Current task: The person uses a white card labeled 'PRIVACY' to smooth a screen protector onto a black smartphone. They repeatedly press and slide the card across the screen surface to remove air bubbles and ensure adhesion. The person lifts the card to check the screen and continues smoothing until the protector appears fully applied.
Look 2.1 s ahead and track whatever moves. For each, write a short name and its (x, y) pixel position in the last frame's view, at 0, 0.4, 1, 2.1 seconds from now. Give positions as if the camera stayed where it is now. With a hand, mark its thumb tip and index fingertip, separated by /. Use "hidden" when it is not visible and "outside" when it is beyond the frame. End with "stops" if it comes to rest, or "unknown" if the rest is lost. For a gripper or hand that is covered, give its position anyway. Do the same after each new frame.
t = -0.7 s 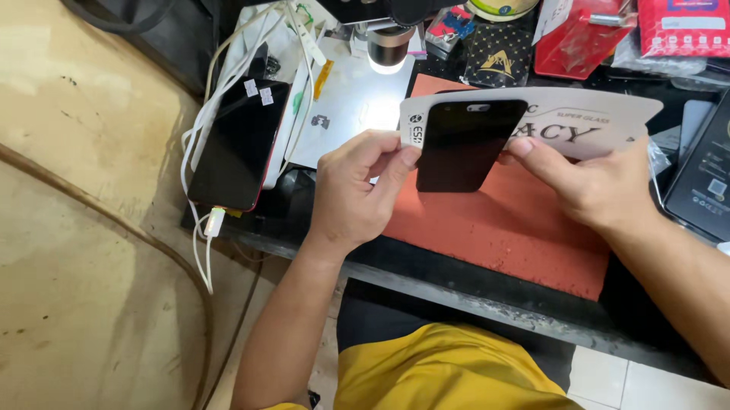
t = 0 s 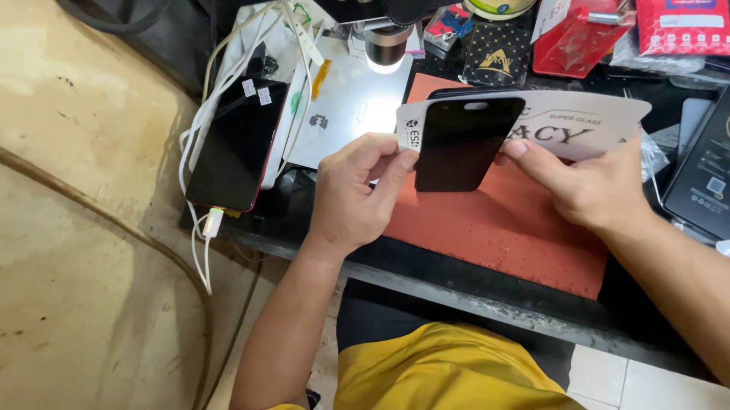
black smartphone: (464, 142) (462, 140) (462, 138) (479, 162)
white PRIVACY card: (538, 123) (534, 124) (531, 125) (520, 96)
left hand: (411, 158)/(403, 163) (409, 159)/(399, 167) (408, 160)/(404, 163) (448, 169)/(457, 131)
right hand: (510, 142)/(513, 135) (506, 139)/(507, 147) (505, 139)/(509, 150) (519, 136)/(513, 119)

